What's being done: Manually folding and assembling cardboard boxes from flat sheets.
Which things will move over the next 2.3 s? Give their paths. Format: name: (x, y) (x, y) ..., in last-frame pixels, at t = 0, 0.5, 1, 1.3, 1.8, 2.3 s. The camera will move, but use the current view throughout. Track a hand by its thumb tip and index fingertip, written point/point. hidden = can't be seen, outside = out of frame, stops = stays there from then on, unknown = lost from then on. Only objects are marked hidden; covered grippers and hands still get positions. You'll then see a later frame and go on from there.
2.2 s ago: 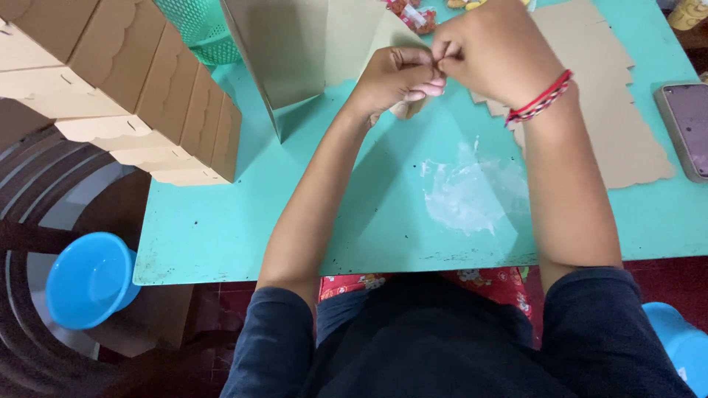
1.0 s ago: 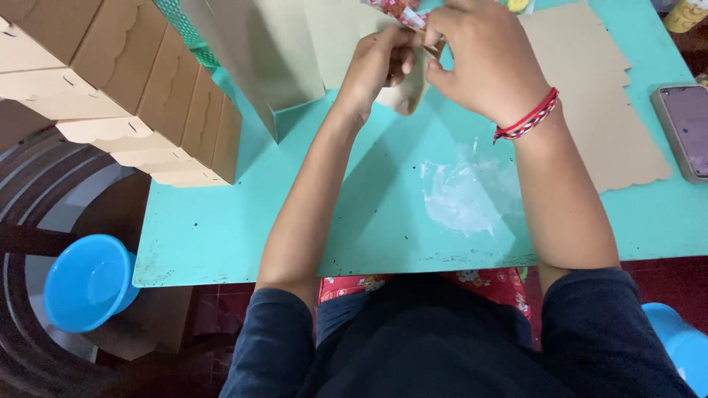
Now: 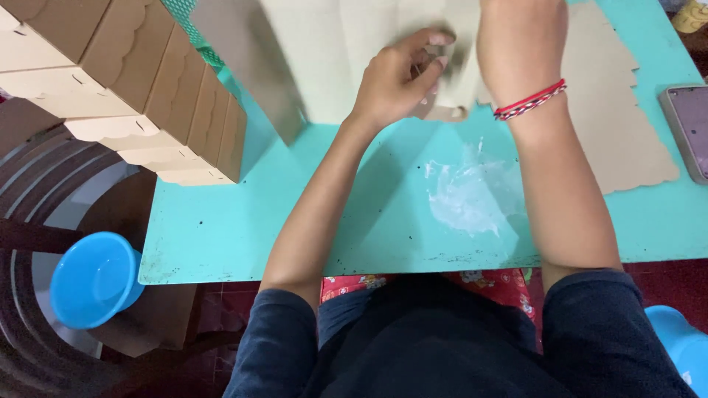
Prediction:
brown cardboard box blank with scalloped flaps: (348, 55) (428, 81) (418, 99) (407, 127) (407, 156) (410, 167)
left hand: (436, 64)/(450, 48) (428, 59)/(430, 53) (415, 52)/(409, 7) (415, 59)/(417, 47) (416, 38)/(429, 42) (432, 55)/(416, 84)
right hand: (495, 58)/(487, 34) (497, 44)/(497, 34) (501, 22)/(507, 28) (495, 27)/(498, 39) (467, 40)/(444, 52) (458, 42)/(441, 50)

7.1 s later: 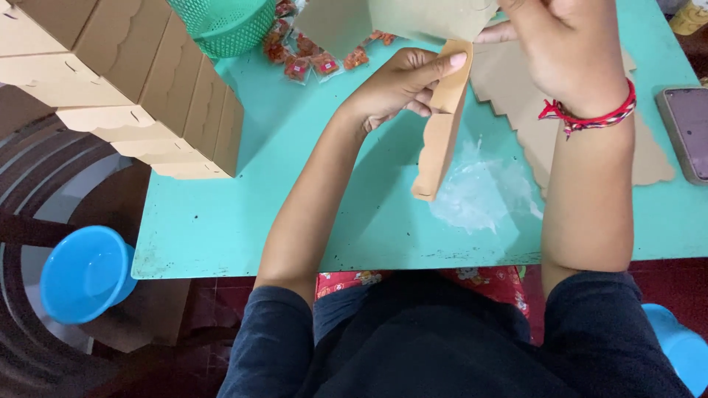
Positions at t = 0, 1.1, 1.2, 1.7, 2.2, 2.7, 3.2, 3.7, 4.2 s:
brown cardboard box blank with scalloped flaps: (437, 66) (452, 63) (454, 64) (442, 64) (439, 64) (440, 63) (434, 62) (434, 62) (441, 60)
left hand: (462, 58)/(446, 91) (459, 54)/(451, 77) (453, 46)/(451, 70) (437, 42)/(450, 69) (427, 37)/(437, 70) (425, 42)/(440, 70) (422, 42)/(438, 64) (423, 55)/(441, 60) (427, 66)/(437, 73)

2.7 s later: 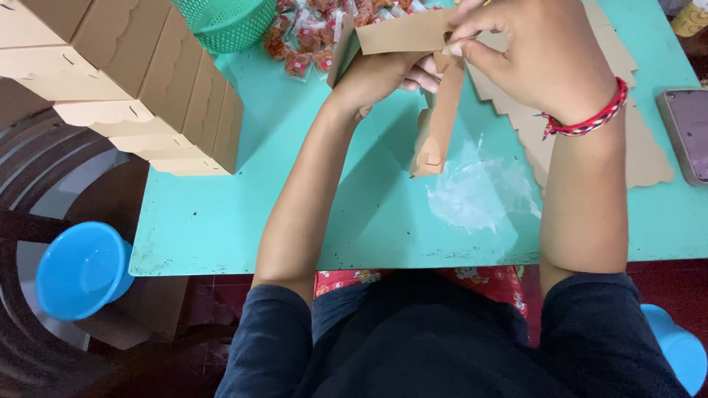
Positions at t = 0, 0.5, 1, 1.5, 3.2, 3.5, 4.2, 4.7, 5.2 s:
brown cardboard box blank with scalloped flaps: (442, 61) (437, 60) (437, 60) (444, 57) (426, 64) (422, 59) (425, 61) (435, 82) (423, 88)
left hand: (428, 39)/(443, 68) (425, 39)/(441, 61) (426, 52)/(443, 58) (430, 64)/(440, 70) (439, 24)/(428, 10) (441, 25)/(430, 18) (458, 87)/(463, 85) (472, 88)/(442, 1) (445, 44)/(416, 65)

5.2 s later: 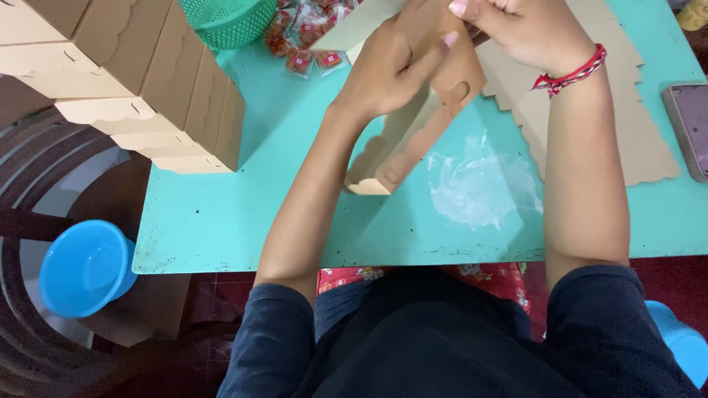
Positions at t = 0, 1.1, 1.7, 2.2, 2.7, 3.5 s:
brown cardboard box blank with scalloped flaps: (426, 83) (443, 92) (435, 77) (433, 75) (423, 74) (429, 71)
left hand: (449, 38)/(420, 59) (475, 58)/(478, 13) (427, 17)/(434, 34) (422, 12)/(440, 26) (415, 13)/(427, 9) outside
right hand: outside/(468, 33) outside/(494, 19) outside/(489, 21) outside/(463, 27) (416, 60)/outside (443, 22)/(438, 3)

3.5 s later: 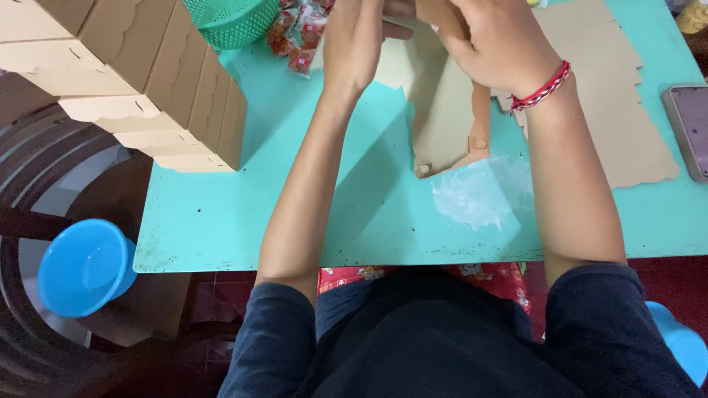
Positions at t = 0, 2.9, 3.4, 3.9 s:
brown cardboard box blank with scalloped flaps: (431, 72) (442, 84) stops
left hand: outside outside/(360, 26) outside/(320, 20) outside/(326, 26)

